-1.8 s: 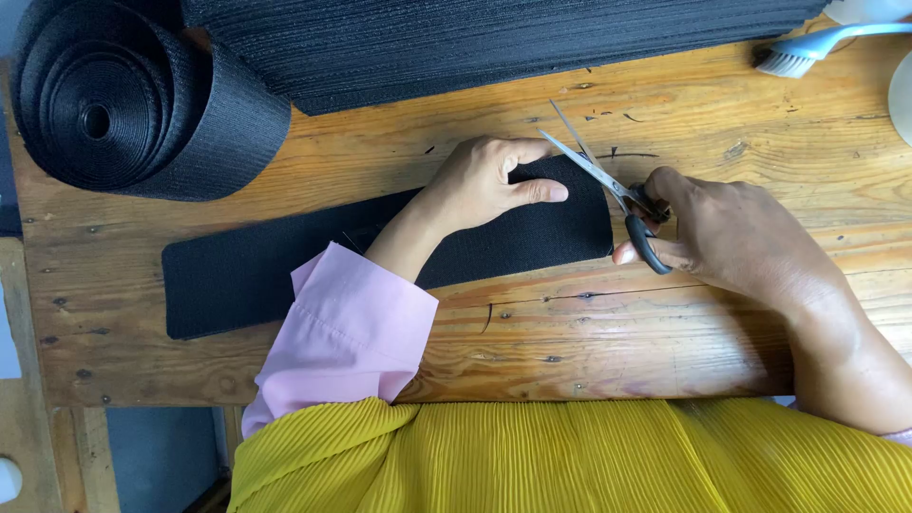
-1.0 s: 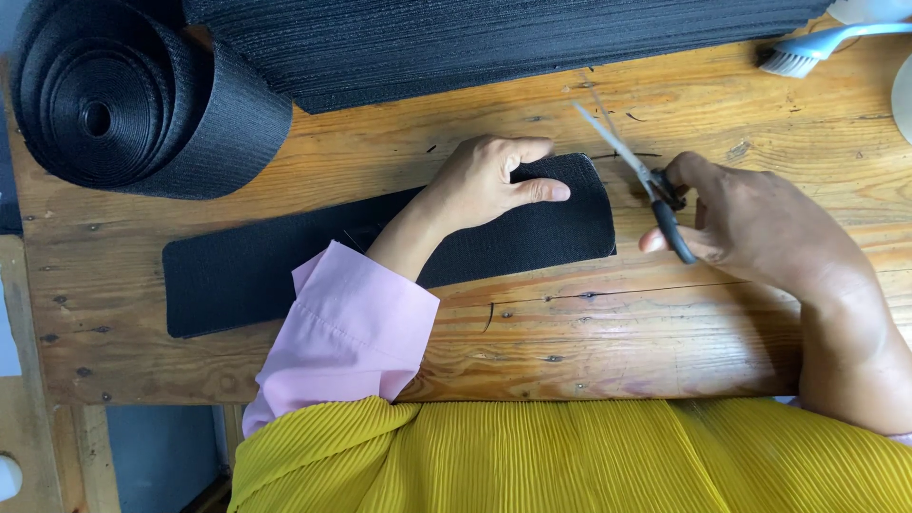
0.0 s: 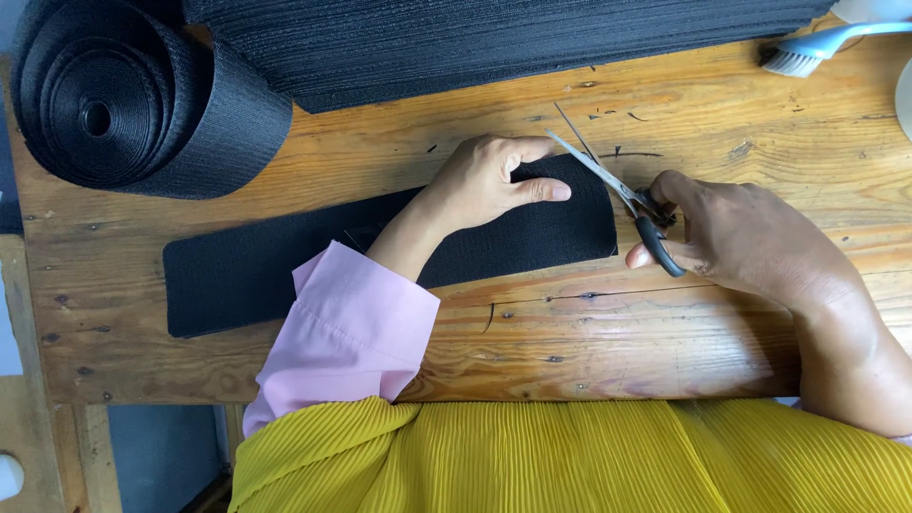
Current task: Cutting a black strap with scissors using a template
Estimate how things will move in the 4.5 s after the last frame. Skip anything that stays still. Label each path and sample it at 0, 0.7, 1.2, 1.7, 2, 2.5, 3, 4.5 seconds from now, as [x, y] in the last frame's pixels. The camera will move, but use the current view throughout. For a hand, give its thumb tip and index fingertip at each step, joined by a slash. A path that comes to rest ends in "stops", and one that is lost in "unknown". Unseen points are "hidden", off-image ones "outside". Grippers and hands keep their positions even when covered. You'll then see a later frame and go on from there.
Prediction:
left hand: [568, 193]/[573, 155] [570, 193]/[541, 179] [569, 191]/[531, 180] [568, 190]/[571, 160] [567, 190]/[557, 173] [567, 189]/[563, 167] [567, 192]/[574, 156] [567, 195]/[568, 163]
right hand: [633, 260]/[664, 213] [622, 258]/[660, 220] [615, 256]/[666, 217] [616, 258]/[679, 206] [613, 258]/[678, 212] [618, 255]/[681, 211] [617, 254]/[674, 205] [637, 241]/[689, 206]

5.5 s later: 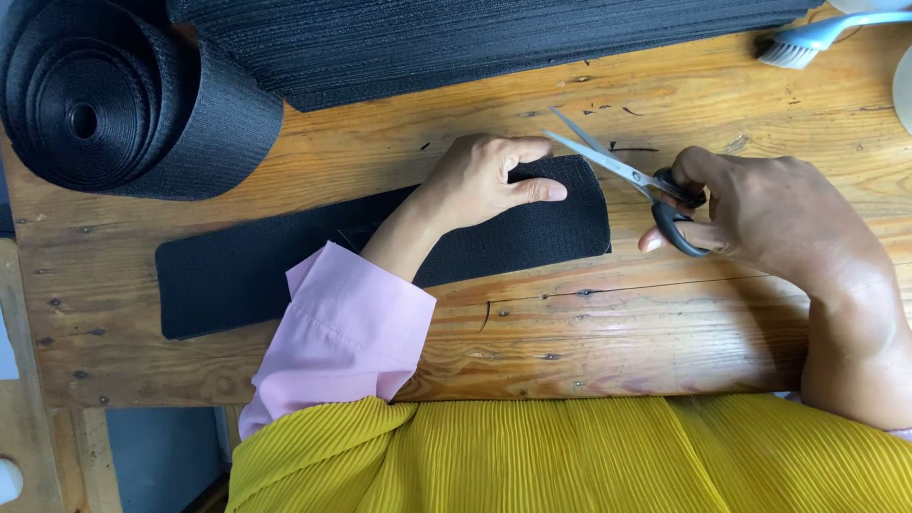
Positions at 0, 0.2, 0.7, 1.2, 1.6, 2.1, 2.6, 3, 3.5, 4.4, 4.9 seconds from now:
black-handled scissors: [640, 178] [636, 182] [633, 183] [631, 183] [630, 182] [637, 172] [640, 183] [632, 181] [630, 182] [665, 154] [656, 160]
left hand: [565, 193]/[529, 182] [562, 195]/[562, 160] [561, 196]/[556, 150] [563, 195]/[564, 157] [564, 195]/[565, 164] [566, 194]/[515, 180] [560, 195]/[564, 155] [560, 194]/[564, 162] [561, 193]/[568, 160] [567, 190]/[525, 178] [566, 190]/[545, 164]
right hand: [649, 248]/[688, 198] [646, 249]/[687, 203] [649, 243]/[691, 199] [646, 241]/[685, 199] [646, 238]/[683, 200] [650, 225]/[696, 192] [655, 239]/[696, 189] [648, 238]/[681, 192] [649, 234]/[684, 186] [665, 218]/[711, 174] [672, 210]/[686, 181]

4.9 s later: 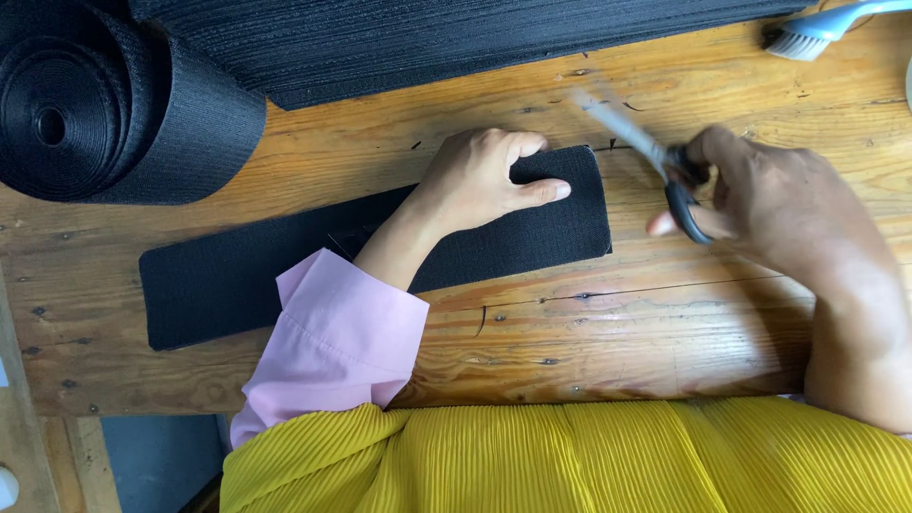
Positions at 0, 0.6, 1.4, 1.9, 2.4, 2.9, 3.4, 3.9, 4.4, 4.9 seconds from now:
black-handled scissors: [658, 157] [632, 137] [671, 181] [674, 170] [676, 183] [640, 193] [625, 197] [620, 197] [610, 192] [618, 196]
left hand: [564, 191]/[541, 162] [567, 161]/[515, 176] [562, 161]/[505, 174] [562, 163]/[516, 177] [564, 160]/[516, 178] [560, 159]/[507, 178] stops
right hand: [674, 210]/[689, 179] [600, 192]/[629, 164] [682, 231]/[683, 237] [682, 221]/[671, 219] [707, 227]/[687, 236] [658, 239]/[650, 248] [645, 254]/[628, 253] [648, 251]/[634, 263] [642, 277]/[632, 234] [672, 274]/[638, 234]

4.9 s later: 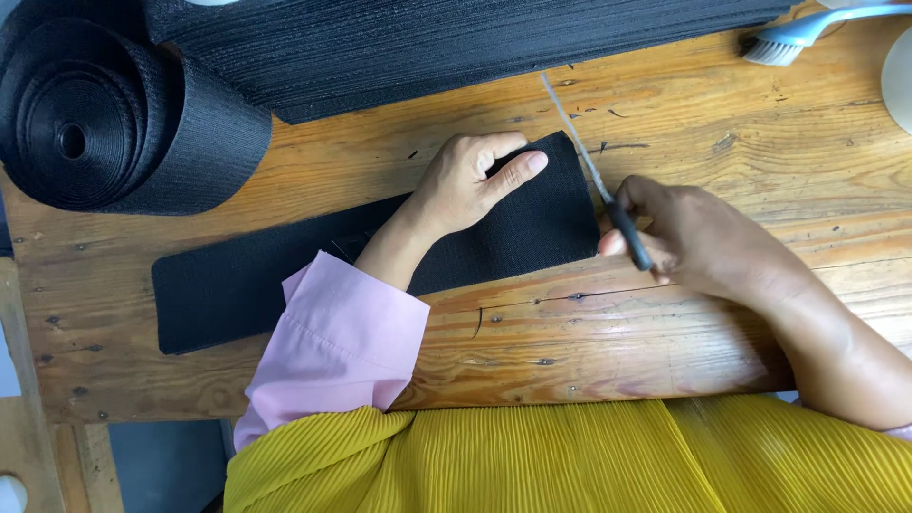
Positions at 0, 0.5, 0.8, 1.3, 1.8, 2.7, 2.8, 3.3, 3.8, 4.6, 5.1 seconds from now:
black-handled scissors: [606, 195] [605, 194] [605, 195] [603, 193] [602, 190] [632, 183] stops
right hand: [660, 270]/[626, 231] [674, 268]/[620, 238] [628, 247]/[622, 250] [634, 253]/[624, 248] [611, 254]/[623, 244] [667, 225]/[647, 232] [663, 228]/[645, 237] [664, 225]/[649, 240] [651, 233]/[660, 238] [643, 236]/[687, 221] [643, 235]/[679, 216]

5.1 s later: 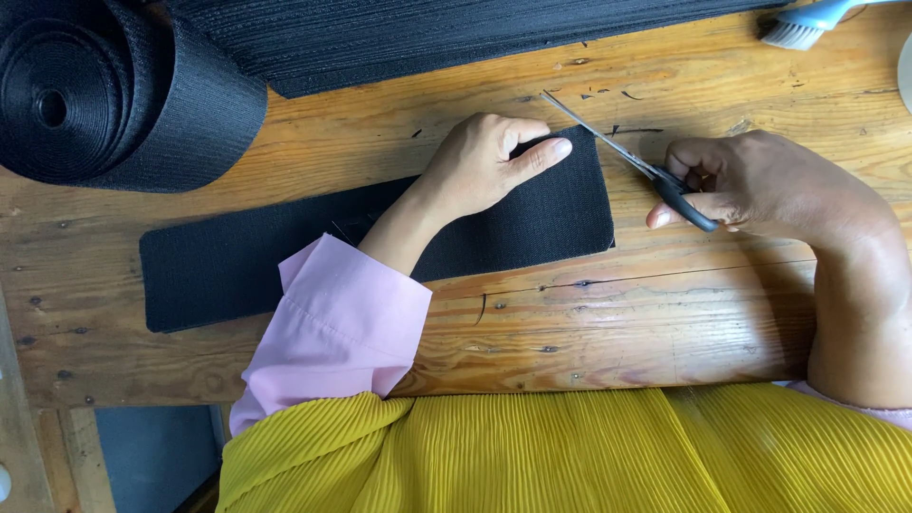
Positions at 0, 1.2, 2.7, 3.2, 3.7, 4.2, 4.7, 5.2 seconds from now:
black-handled scissors: [643, 167] [664, 144] [645, 100] [633, 155] [636, 99] [581, 97] [552, 56] [569, 57]
flat black strap piece: [440, 247] [442, 246] [450, 250] [448, 251] [482, 262] [468, 254] [434, 237] [433, 237]
left hand: [566, 146]/[509, 161] [568, 151]/[507, 157] [567, 147]/[510, 161] [562, 137]/[520, 163] [575, 118]/[548, 114] [464, 119]/[450, 151] [422, 92]/[434, 102] [463, 121]/[448, 115]
right hand: [654, 221]/[691, 202] [678, 193]/[686, 198] [665, 145]/[676, 115] [592, 206]/[616, 129] [607, 152]/[656, 99] [560, 147]/[611, 96] [520, 101]/[564, 39] [532, 105]/[583, 49]

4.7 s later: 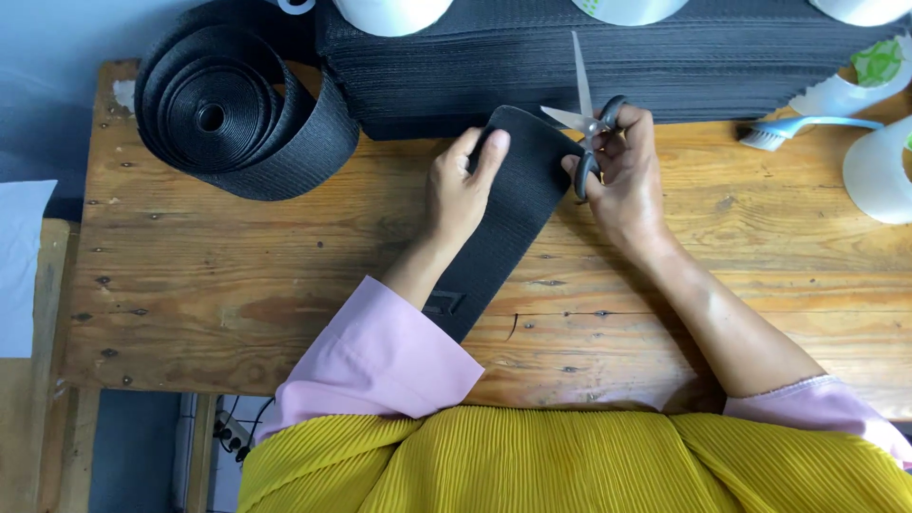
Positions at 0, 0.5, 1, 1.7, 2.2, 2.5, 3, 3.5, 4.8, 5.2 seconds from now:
black-handled scissors: [590, 128] [604, 129] [598, 171] [589, 182] stops
left hand: [500, 137]/[501, 148] [525, 162]/[512, 158] [510, 153]/[499, 144] [508, 152]/[498, 137] [507, 150]/[498, 132] stops
right hand: [562, 157]/[600, 118] [573, 160]/[614, 125] [585, 211]/[610, 192] [588, 218]/[617, 210] [587, 225]/[616, 207] [586, 227]/[616, 206] [583, 225]/[613, 208] [584, 221]/[614, 202] [580, 225]/[619, 206] [575, 225]/[619, 205]

